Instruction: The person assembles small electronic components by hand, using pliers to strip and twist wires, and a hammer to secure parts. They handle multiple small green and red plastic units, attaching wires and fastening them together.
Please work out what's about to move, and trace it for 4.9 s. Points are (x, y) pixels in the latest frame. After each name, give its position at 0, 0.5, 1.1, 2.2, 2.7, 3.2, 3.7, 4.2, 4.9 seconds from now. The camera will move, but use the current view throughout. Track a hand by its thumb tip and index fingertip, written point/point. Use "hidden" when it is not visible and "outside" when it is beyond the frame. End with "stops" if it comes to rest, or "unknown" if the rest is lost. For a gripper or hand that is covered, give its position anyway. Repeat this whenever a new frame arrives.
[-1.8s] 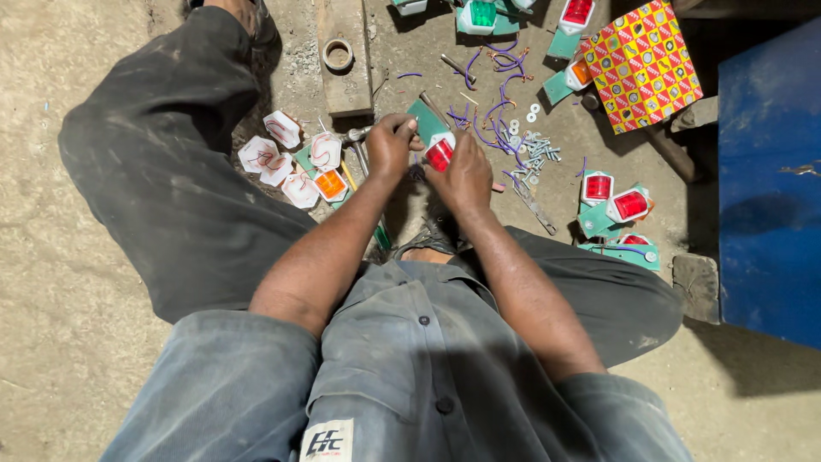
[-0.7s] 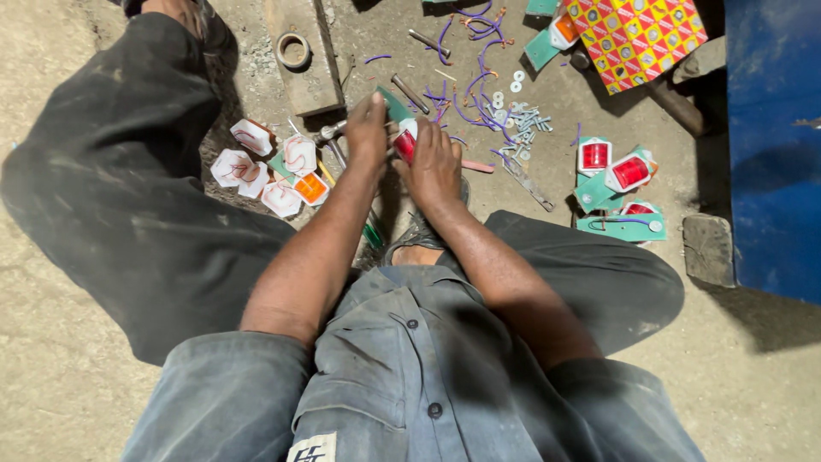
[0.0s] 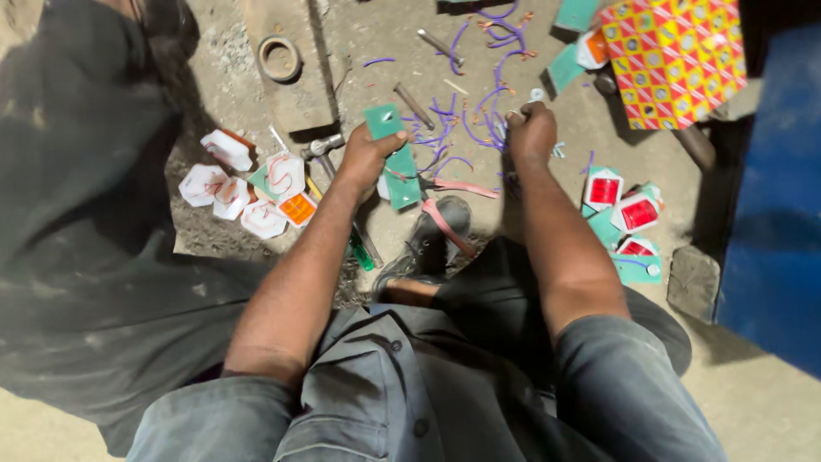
red marker light on green plate: (394, 158) (405, 132) (426, 142) (433, 170) (450, 194) (429, 184) (423, 176) (431, 182) (448, 180)
small metal washer: hidden hidden (449, 131) (484, 154) (468, 157) (444, 160) (431, 140) (446, 145) (473, 148)
left hand: (403, 137)/(404, 132) (413, 108)/(420, 102) (450, 126)/(443, 119) (453, 159)/(447, 155) (472, 179)/(479, 169) (445, 172)/(449, 159) (431, 163)/(437, 158) (444, 168)/(447, 165) (466, 167)/(477, 158)
right hand: (511, 115)/(526, 110) (501, 123)/(494, 129) (451, 136)/(453, 125) (488, 147)/(502, 121) (474, 148)/(477, 122) (443, 159)/(455, 156) (543, 171)/(552, 168) (541, 169)/(547, 167) (473, 157)/(479, 143)

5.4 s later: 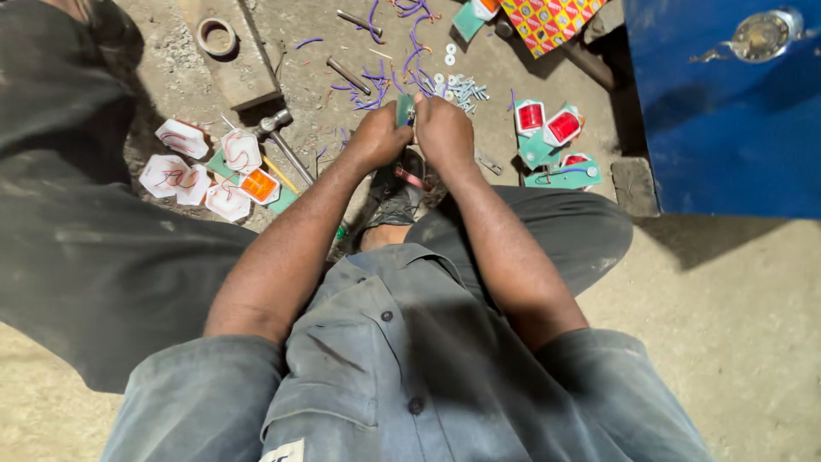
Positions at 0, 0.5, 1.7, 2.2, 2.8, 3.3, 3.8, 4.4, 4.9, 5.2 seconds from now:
red marker light on green plate: (404, 126) (404, 125) (413, 111) (418, 121) (477, 113) (567, 165) (541, 138) stops
green plate with white light housing and wires: hidden hidden hidden hidden hidden hidden hidden outside (357, 73) (345, 120)
small metal washer: hidden hidden hidden (423, 101) (534, 140) (591, 161) hidden hidden (579, 144) (579, 144)
left hand: (408, 131)/(404, 117) (400, 131)/(398, 116) (405, 120)/(397, 106) (412, 121)/(410, 99) (441, 128)/(433, 80) (332, 133)/(327, 127) (391, 133)/(392, 128) (344, 110)/(341, 104) (338, 72)/(341, 49) (333, 112)/(339, 99)
right hand: (417, 98)/(424, 116) (390, 127)/(422, 123) (403, 112)/(424, 131) (430, 87)/(434, 100) (496, 93)/(502, 85) (595, 161)/(601, 153) (460, 96)/(463, 81) outside (366, 51)/(353, 46) (349, 94)/(339, 95)

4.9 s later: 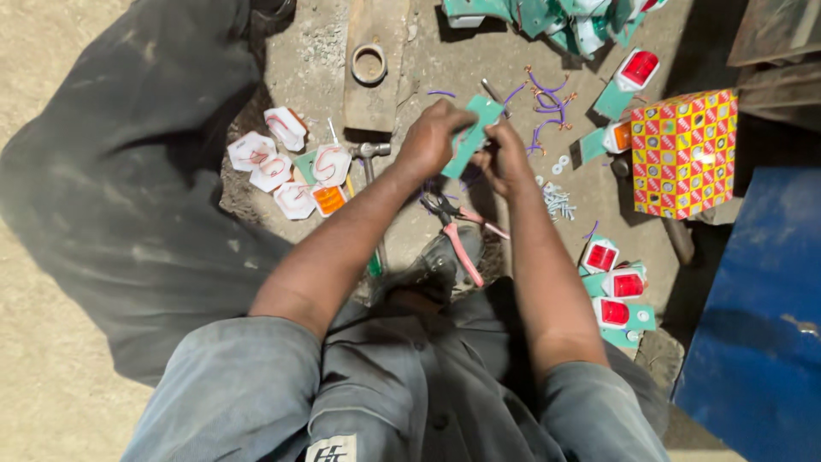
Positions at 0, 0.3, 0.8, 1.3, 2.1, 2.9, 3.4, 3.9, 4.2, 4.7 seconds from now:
green plate with white light housing and wires: (471, 136) (436, 168) (430, 169) (448, 150) (441, 157) (428, 150) (428, 146) (435, 145) stops
pink-handled pliers: (455, 222) (455, 222) (455, 222) (455, 222) (455, 222) (458, 224) (471, 227) (478, 177) (480, 196) (482, 187)
left hand: (457, 134)/(471, 117) (432, 161)/(444, 153) (439, 154)/(436, 149) (448, 157)/(445, 154) (440, 161)/(428, 155) (455, 133)/(441, 117) (460, 128)/(456, 123) (466, 142)/(472, 145) (472, 152)/(474, 150) (470, 168)/(468, 165)
right hand: (490, 125)/(480, 112) (453, 150)/(442, 143) (440, 155)/(443, 140) (456, 145)/(458, 145) (432, 169)/(445, 138) (439, 255)/(475, 225) (468, 242)/(473, 225) (469, 196)/(471, 191) (464, 214)/(466, 207) (490, 219)/(496, 196)

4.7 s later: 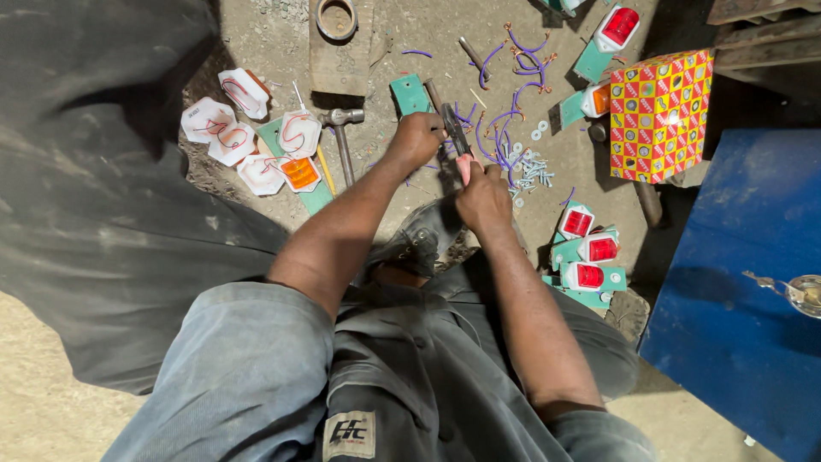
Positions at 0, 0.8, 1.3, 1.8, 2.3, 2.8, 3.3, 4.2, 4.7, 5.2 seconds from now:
green plate with white light housing and wires: (414, 105) (420, 118) (417, 116) (420, 119) (417, 118) (421, 120) (419, 119) (396, 119) stops
pink-handled pliers: (462, 154) (465, 159) (458, 161) (458, 159) (459, 156) (451, 161) (466, 163) (470, 177) stops
left hand: (447, 134)/(444, 131) (420, 117)/(427, 121) (428, 113)/(427, 112) (441, 124)/(444, 122) (443, 126)/(444, 130) (436, 114)/(436, 124) (425, 123)/(428, 119) (393, 110)/(393, 106) (396, 126)/(398, 116) (401, 122)/(397, 112)
right hand: (469, 187)/(474, 162) (461, 173)/(454, 154) (448, 188)/(445, 182) (453, 187)/(457, 179) (462, 186)/(471, 165) (454, 170)/(439, 172) (458, 170)/(472, 152) (421, 150)/(417, 149) (431, 141)/(424, 134) (470, 141)/(476, 137)

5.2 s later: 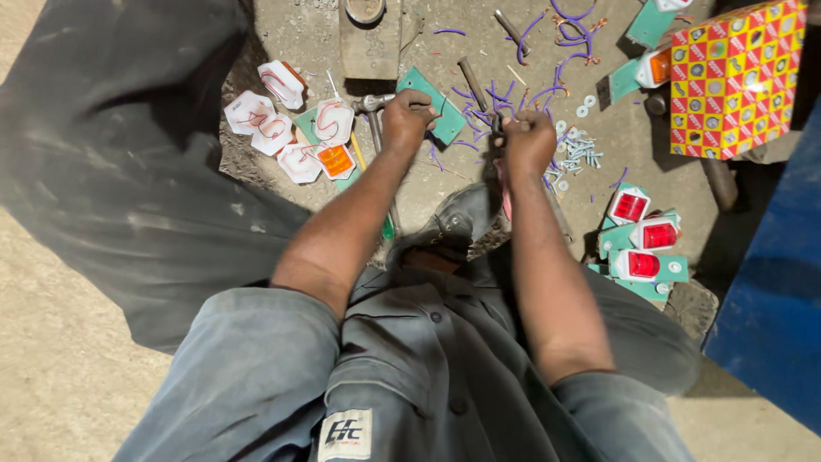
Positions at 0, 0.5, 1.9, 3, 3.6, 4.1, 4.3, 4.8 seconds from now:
green plate with white light housing and wires: (431, 107) (423, 130) (418, 122) (412, 118) (414, 113) (412, 111) (410, 110) (398, 117)
short purple wire: (505, 126) (442, 110) hidden (430, 140) (420, 131) (413, 136) (412, 136) (415, 158)
left hand: (436, 106)/(431, 96) (411, 115)/(424, 97) (397, 106)/(395, 106) (388, 103)/(385, 107) (405, 122)/(407, 121) (408, 111)/(402, 105) (410, 111)/(398, 103) (427, 132)/(425, 130)
right hand: (508, 122)/(515, 117) (460, 114)/(462, 107) (450, 112)/(455, 96) (434, 125)/(430, 130) (424, 124)/(423, 124) (419, 125)/(419, 127) stops

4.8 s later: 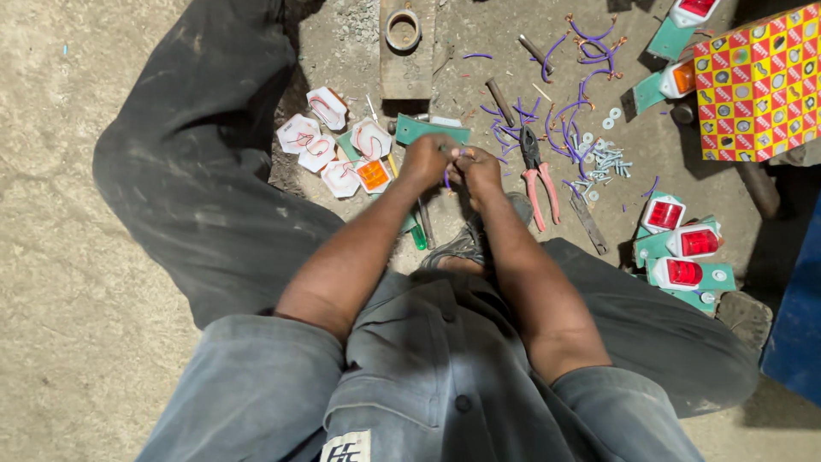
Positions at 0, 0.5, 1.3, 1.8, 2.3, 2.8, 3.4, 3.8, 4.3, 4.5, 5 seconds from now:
short purple wire: (446, 175) (450, 175) (450, 165) (455, 162) (454, 158) (455, 160) (455, 160) (455, 160) (452, 161) (452, 164) (445, 167)
left hand: (458, 149)/(456, 148) (450, 163)/(456, 158) (452, 150)/(459, 151) (454, 152)/(458, 151) (450, 149)/(456, 148) (455, 147)/(460, 146) (453, 147)/(459, 149) (452, 149)/(458, 149) (453, 160)/(459, 141) (455, 164)/(456, 150) (412, 84)/(389, 52)
right hand: (452, 148)/(445, 149) (452, 165)/(449, 166) (458, 148)/(454, 155) (457, 157)/(462, 158) (460, 156)/(457, 161) (460, 158)/(456, 164) (462, 154)/(456, 160) (463, 151)/(454, 160) (455, 150)/(447, 154) (459, 151)/(455, 157) (450, 157)/(450, 168)

